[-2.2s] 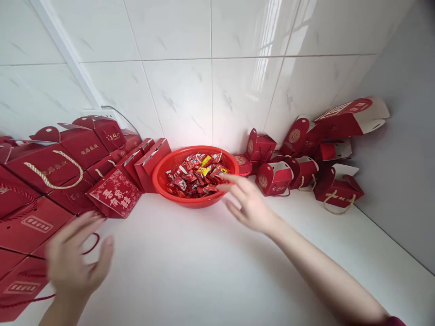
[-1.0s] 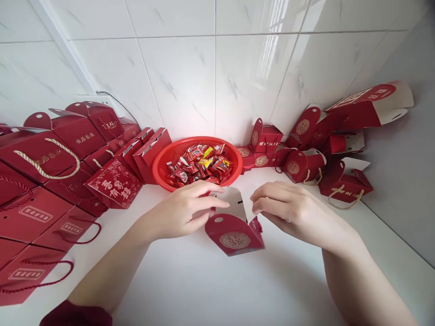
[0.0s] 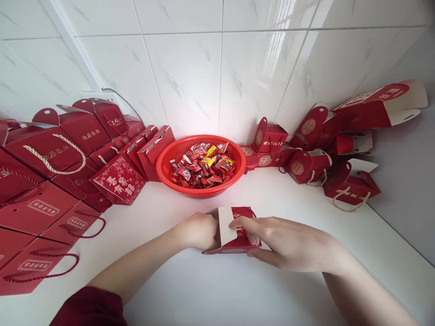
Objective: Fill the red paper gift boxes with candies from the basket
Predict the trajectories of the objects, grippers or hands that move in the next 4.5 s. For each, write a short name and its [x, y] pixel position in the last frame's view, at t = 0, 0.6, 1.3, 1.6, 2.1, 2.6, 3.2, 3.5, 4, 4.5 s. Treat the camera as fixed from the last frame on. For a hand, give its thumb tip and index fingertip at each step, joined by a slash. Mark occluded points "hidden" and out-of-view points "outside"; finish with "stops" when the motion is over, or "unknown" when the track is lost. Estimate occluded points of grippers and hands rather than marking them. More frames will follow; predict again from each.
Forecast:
small red gift box with red cord: [232, 231] [224, 233] [221, 233] [226, 233] [225, 222] [221, 231] [226, 218] [232, 216] [229, 223] [230, 219]
left hand: [219, 243]/[220, 239] [215, 225]/[204, 222] [210, 216]/[203, 225] [214, 210]/[213, 219] [208, 213]/[205, 225] [205, 214]/[204, 227] [213, 218]/[202, 223] [220, 225]/[230, 227] [214, 215]/[213, 211] [229, 242]/[211, 228]
right hand: [254, 249]/[237, 237] [255, 209]/[247, 214] [242, 225]/[232, 205] [241, 215]/[244, 217] [234, 199]/[232, 201] [221, 253]/[235, 246] [229, 239]/[238, 246] [229, 245]/[232, 243] [240, 237]/[235, 214] [234, 237]/[242, 205]

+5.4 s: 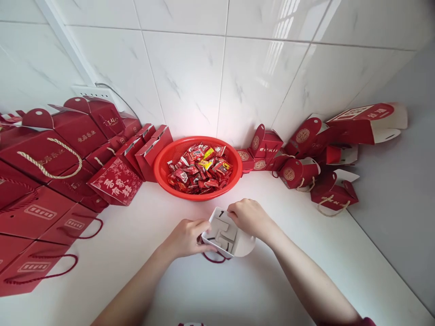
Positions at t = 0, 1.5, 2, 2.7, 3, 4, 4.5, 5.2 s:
small red gift box with red cord: [225, 234] [216, 224] stops
small red and white candy: hidden [215, 165] [229, 177] [222, 183] [222, 183] [212, 236] stops
left hand: [218, 253]/[207, 237] [197, 216]/[205, 210] stops
right hand: [232, 212]/[234, 219] [211, 171]/[211, 166] [222, 179]/[218, 164] [225, 176]/[214, 171] [224, 176]/[214, 172] [229, 181]/[224, 183] [204, 177]/[198, 181] [197, 195]/[188, 190]

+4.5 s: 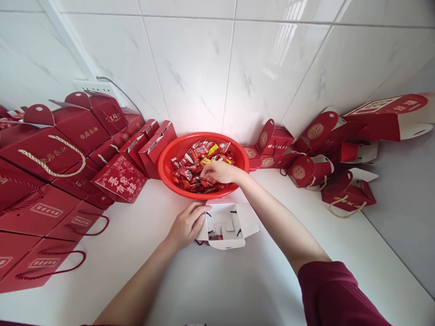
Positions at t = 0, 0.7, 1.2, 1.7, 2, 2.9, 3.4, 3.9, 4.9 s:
dark red candy packet with white heart: hidden hidden [210, 175] [230, 173] [231, 174] [222, 177] [217, 175] [225, 190] [218, 225]
left hand: [202, 216]/[211, 208] [202, 216]/[211, 208] [202, 215]/[211, 207] [213, 184]/[214, 181] [225, 178]/[221, 178] [217, 169]/[228, 175] [218, 179]/[220, 165] [223, 183]/[217, 187] [181, 159]/[180, 157]
right hand: [209, 175]/[202, 179] [202, 194]/[192, 188] [209, 175]/[203, 174] [234, 173]/[225, 166] [235, 176]/[231, 170] [237, 184]/[227, 181] [242, 180]/[230, 179] [225, 193]/[218, 179] [229, 221]/[223, 224]

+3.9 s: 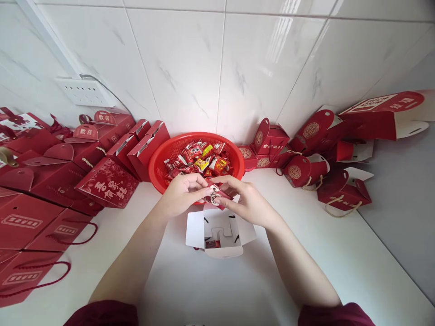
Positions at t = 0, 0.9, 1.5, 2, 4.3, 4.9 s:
dark red candy packet with white heart: [217, 196] [212, 231] [216, 230] stops
orange-red candy with gold lettering: hidden hidden hidden hidden [177, 149] [217, 183]
left hand: [215, 189]/[209, 192] [171, 163]/[170, 160] [175, 163]/[179, 161] [188, 161]/[185, 163] [181, 154]/[181, 156] [226, 187]/[221, 190]
right hand: [218, 199]/[210, 184] [223, 226]/[217, 229] [230, 212]/[223, 210] [234, 208]/[229, 207] [232, 198]/[226, 193] [226, 186]/[227, 194]

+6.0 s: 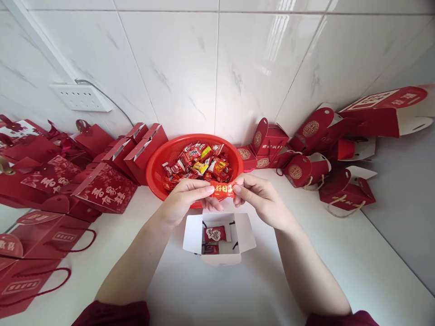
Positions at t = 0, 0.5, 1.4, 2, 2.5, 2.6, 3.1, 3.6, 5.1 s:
small red gift box with red cord: [220, 236] [220, 236] [220, 236] [220, 236] [220, 236] [220, 236] [222, 239] [227, 244] [219, 250]
orange-red candy with gold lettering: [223, 189] [224, 190] [223, 197] [226, 213] [213, 246] [213, 246] hidden hidden hidden
left hand: [216, 188]/[224, 198] [217, 190]/[220, 204] [224, 198]/[224, 214] [205, 207]/[208, 208] [178, 220]/[177, 223] [179, 234]/[181, 232] [207, 260]/[213, 229] [211, 254]/[219, 239] [222, 262]/[224, 233]
right hand: [234, 187]/[236, 197] [234, 186]/[234, 194] [230, 204]/[220, 188] [230, 219]/[219, 218] [259, 211]/[251, 210] [262, 221]/[255, 213] [242, 278]/[240, 227] [242, 263]/[237, 250] [234, 265]/[227, 239]

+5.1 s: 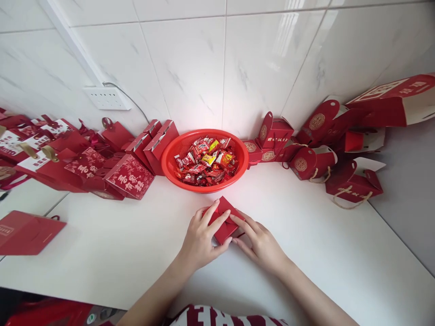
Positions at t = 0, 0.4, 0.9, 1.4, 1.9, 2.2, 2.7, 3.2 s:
small red gift box with red cord: [224, 220] [140, 223] [92, 216] [94, 203] [94, 203] [94, 203] [94, 203] hidden
small red gift box with gold emblem: [275, 132] [275, 132] [275, 132] [275, 132] [275, 132] [273, 131] [279, 168] [252, 207]
left hand: [227, 236]/[229, 212] [139, 235]/[137, 215] [96, 219]/[84, 208] [145, 199]/[140, 184] [236, 220]/[245, 204] [235, 219]/[244, 205] [233, 216]/[241, 207] [230, 198]/[236, 200]
right hand: [237, 239]/[231, 217] [242, 241]/[233, 221] [239, 242]/[229, 222] [246, 230]/[236, 216] [285, 156]/[280, 153] [279, 123]/[278, 121] [295, 152]/[289, 150] [264, 208]/[259, 214]

